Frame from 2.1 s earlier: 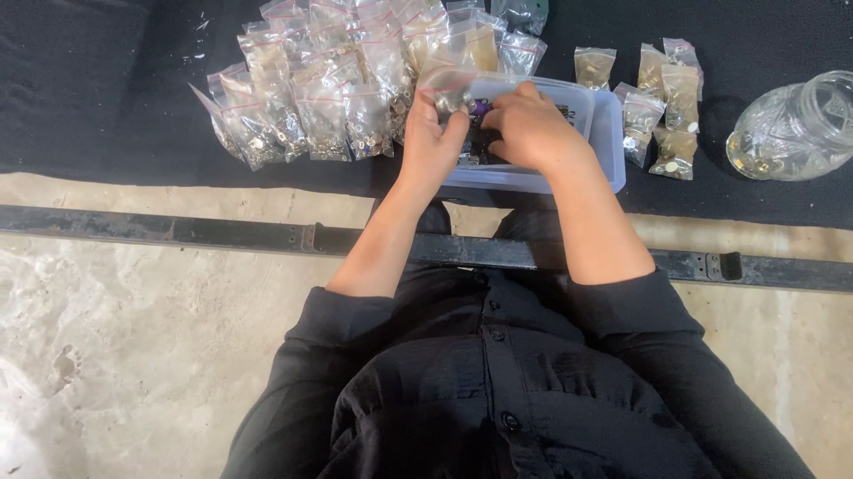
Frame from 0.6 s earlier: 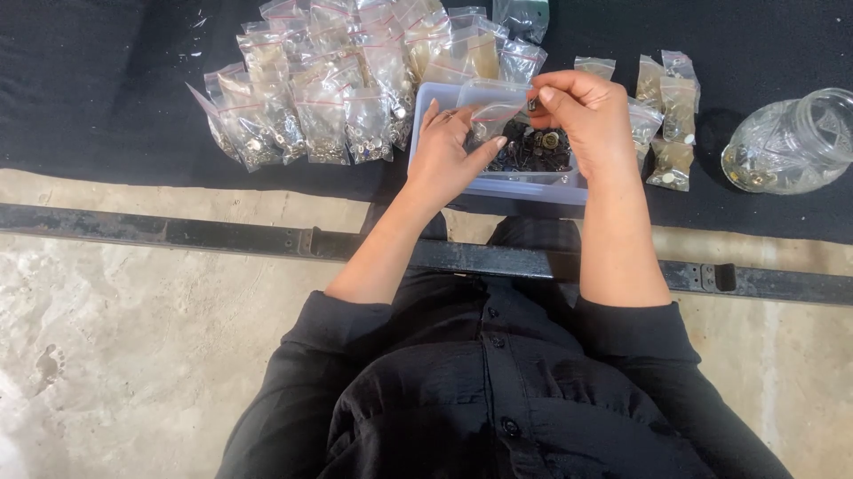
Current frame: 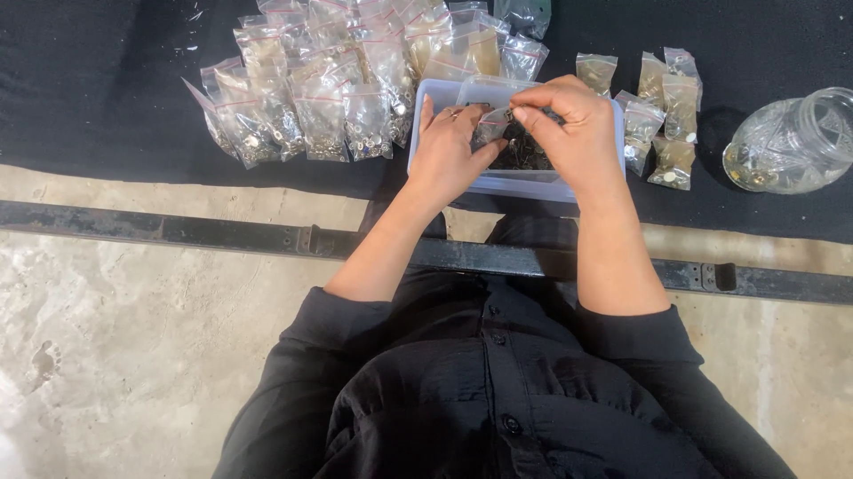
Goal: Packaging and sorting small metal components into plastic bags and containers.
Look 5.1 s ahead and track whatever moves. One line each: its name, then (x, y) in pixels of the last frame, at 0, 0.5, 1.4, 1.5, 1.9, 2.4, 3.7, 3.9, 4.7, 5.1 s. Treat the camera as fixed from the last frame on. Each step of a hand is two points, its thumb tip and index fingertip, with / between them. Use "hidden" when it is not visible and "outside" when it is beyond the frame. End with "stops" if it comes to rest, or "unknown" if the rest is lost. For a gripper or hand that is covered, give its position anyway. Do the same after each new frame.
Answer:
small clear zip bag of dark metal parts: (490, 125) (494, 124) (491, 134) (490, 133) (482, 112) (481, 110) (493, 123) stops
left hand: (502, 142)/(487, 114) (503, 141)/(487, 111) (505, 147)/(496, 120) (505, 147)/(494, 111) (495, 129)/(483, 90) (492, 128)/(480, 88) (500, 142)/(490, 103) stops
right hand: (518, 112)/(514, 102) (533, 107)/(531, 107) (506, 128)/(495, 127) (508, 128)/(495, 124) (540, 121)/(535, 113) (512, 157)/(507, 149) (526, 111)/(526, 97) (521, 115)/(516, 101) (514, 115)/(510, 107) (512, 126)/(506, 105)

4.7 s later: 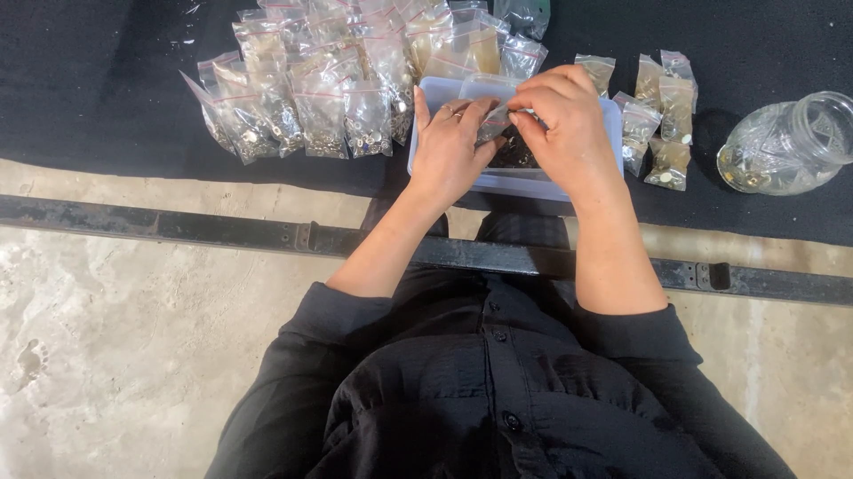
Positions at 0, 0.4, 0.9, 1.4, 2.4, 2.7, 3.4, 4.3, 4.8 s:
small clear zip bag of dark metal parts: (492, 122) (491, 122) (490, 108) (467, 104) (495, 125) (493, 124) (482, 134) (477, 122) (478, 119)
small dark metal component: hidden hidden hidden hidden (528, 102) (511, 111) (513, 107) hidden hidden
left hand: (499, 140)/(489, 102) (500, 139)/(489, 101) (495, 129)/(483, 91) (483, 117)/(468, 80) (502, 142)/(496, 105) (506, 140)/(496, 108) (504, 138)/(507, 129) (471, 103)/(488, 97) (490, 127)/(500, 103)
right hand: (515, 113)/(511, 104) (513, 124)/(507, 102) (529, 107)/(521, 91) (496, 150)/(493, 145) (533, 103)/(537, 86) (518, 114)/(516, 104) (517, 111)/(525, 100) (495, 152)/(482, 150) (497, 145)/(495, 154)

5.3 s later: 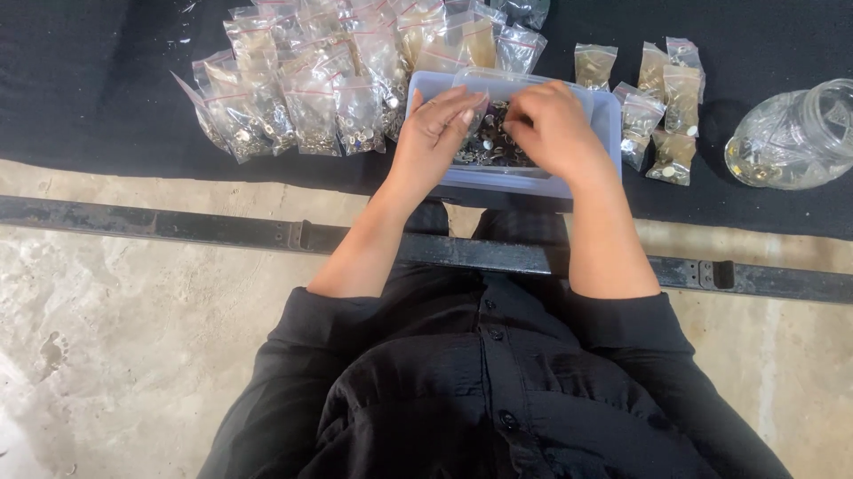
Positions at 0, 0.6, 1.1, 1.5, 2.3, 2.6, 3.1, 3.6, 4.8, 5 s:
small clear zip bag of dark metal parts: (469, 112) (477, 118) (478, 121) (470, 123) (480, 123) (509, 106) (683, 36) (632, 72) (618, 79) (616, 80)
small dark metal component: hidden (531, 101) (495, 107) hidden hidden hidden hidden hidden hidden hidden
left hand: (469, 114)/(485, 99) (483, 129)/(489, 106) (487, 131)/(491, 107) (486, 130)/(489, 115) (475, 120)/(486, 103) (493, 125)/(485, 91) (518, 169)/(511, 120) (514, 165)/(509, 127) outside/(712, 424) outside/(754, 440)
right hand: (506, 125)/(513, 132) (537, 95)/(533, 88) (510, 112)/(489, 98) (485, 116)/(467, 100) (499, 103)/(498, 101) (535, 84)/(530, 85) (722, 14)/(714, 21) (656, 60)/(671, 31) (594, 85)/(598, 70) (605, 87)/(607, 73)

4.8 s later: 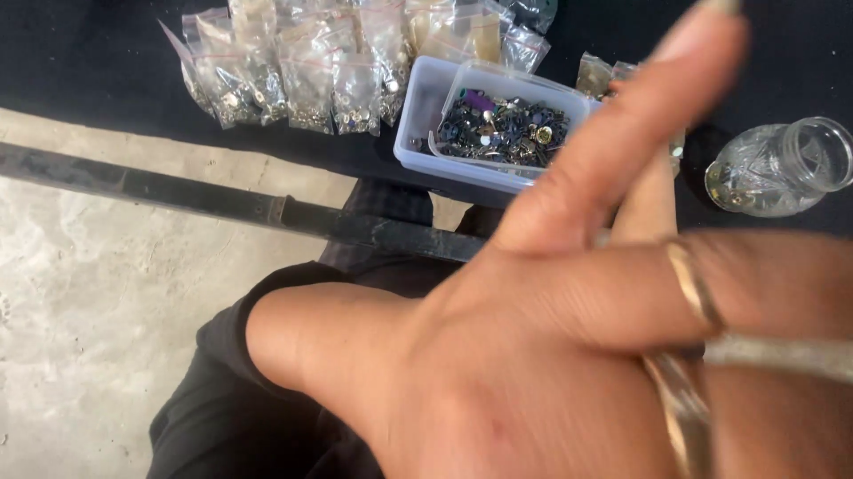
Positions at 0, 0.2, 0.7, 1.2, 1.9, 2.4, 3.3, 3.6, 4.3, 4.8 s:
small zip bag of brass-colored parts: (593, 76) (593, 76) (593, 76) (593, 76) (593, 76) (593, 76) (593, 76) (593, 76) (597, 83) (643, 66)
left hand: outside/(756, 426) outside/(789, 445) outside outside outside outside (517, 185)/(532, 160) (496, 196)/(513, 163) (492, 191)/(514, 164) (489, 190)/(512, 164)
right hand: (598, 96)/(602, 83) (607, 99)/(611, 86) (613, 98)/(613, 86) (612, 101)/(612, 90) (611, 103)/(609, 88) (646, 89)/(637, 71) (636, 127)/(632, 137) (649, 112)/(650, 107) (607, 76)/(605, 75) (675, 61)/(672, 64)

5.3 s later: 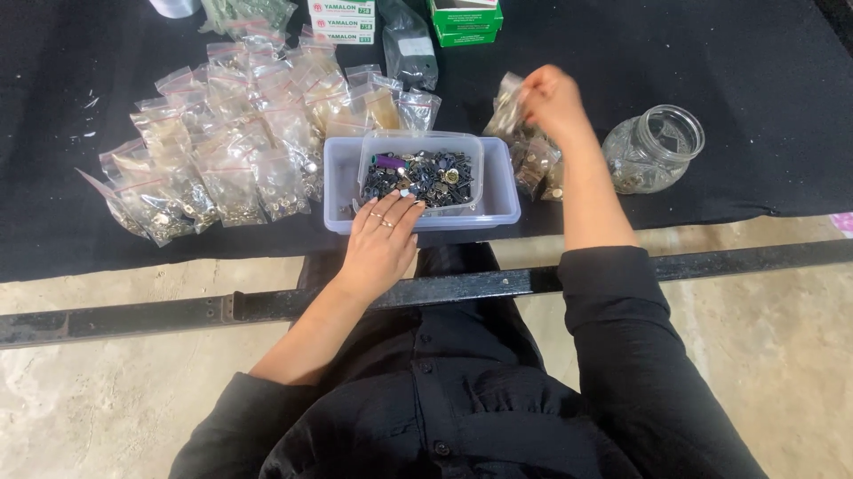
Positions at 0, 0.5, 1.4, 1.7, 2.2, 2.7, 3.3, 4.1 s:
small clear zip bag of silver metal parts: (548, 97) (548, 97) (586, 69) (577, 84) (570, 101) (554, 106) (580, 90) (418, 168)
left hand: (410, 231)/(421, 206) (411, 235)/(420, 209) (411, 235)/(421, 210) (411, 234)/(421, 209) (413, 235)/(422, 209) (411, 233)/(422, 208) (411, 234)/(422, 208) (399, 163)/(415, 146)
right hand: (526, 92)/(524, 90) (567, 106)/(569, 104) (608, 63)/(581, 60) (588, 74)/(593, 70) (580, 81)/(588, 79) (579, 84)/(584, 89) (615, 65)/(621, 72) (425, 142)/(422, 143)

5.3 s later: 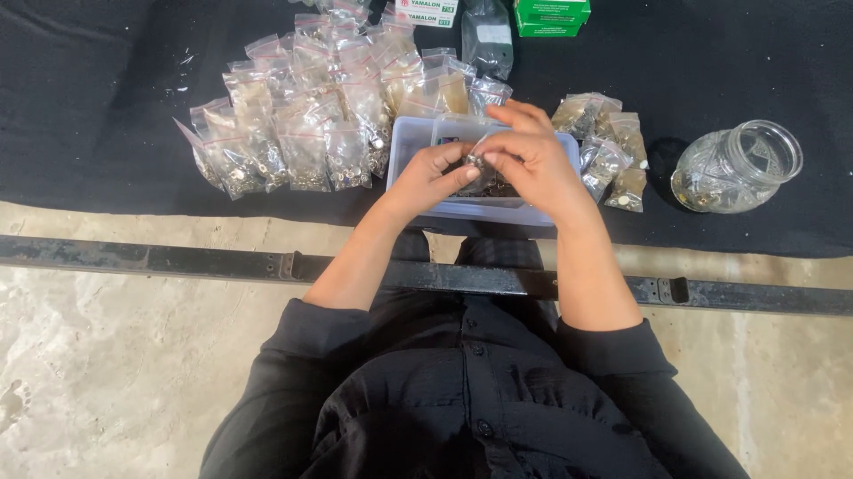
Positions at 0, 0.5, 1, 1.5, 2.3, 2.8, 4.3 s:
small clear zip bag of silver metal parts: (477, 164) (475, 165) (458, 176) (466, 173) (435, 147) (430, 141) (459, 154)
left hand: (478, 169)/(486, 158) (488, 189)/(493, 161) (487, 201)/(485, 173) (484, 193)/(482, 175) (457, 146)/(442, 146) (444, 139)/(436, 139) (474, 165)/(466, 155)
right hand: (485, 156)/(478, 153) (488, 171)/(496, 170) (457, 199)/(462, 189) (466, 209)/(463, 189) (522, 147)/(512, 150) (472, 145)/(478, 149) (487, 139)/(482, 133)

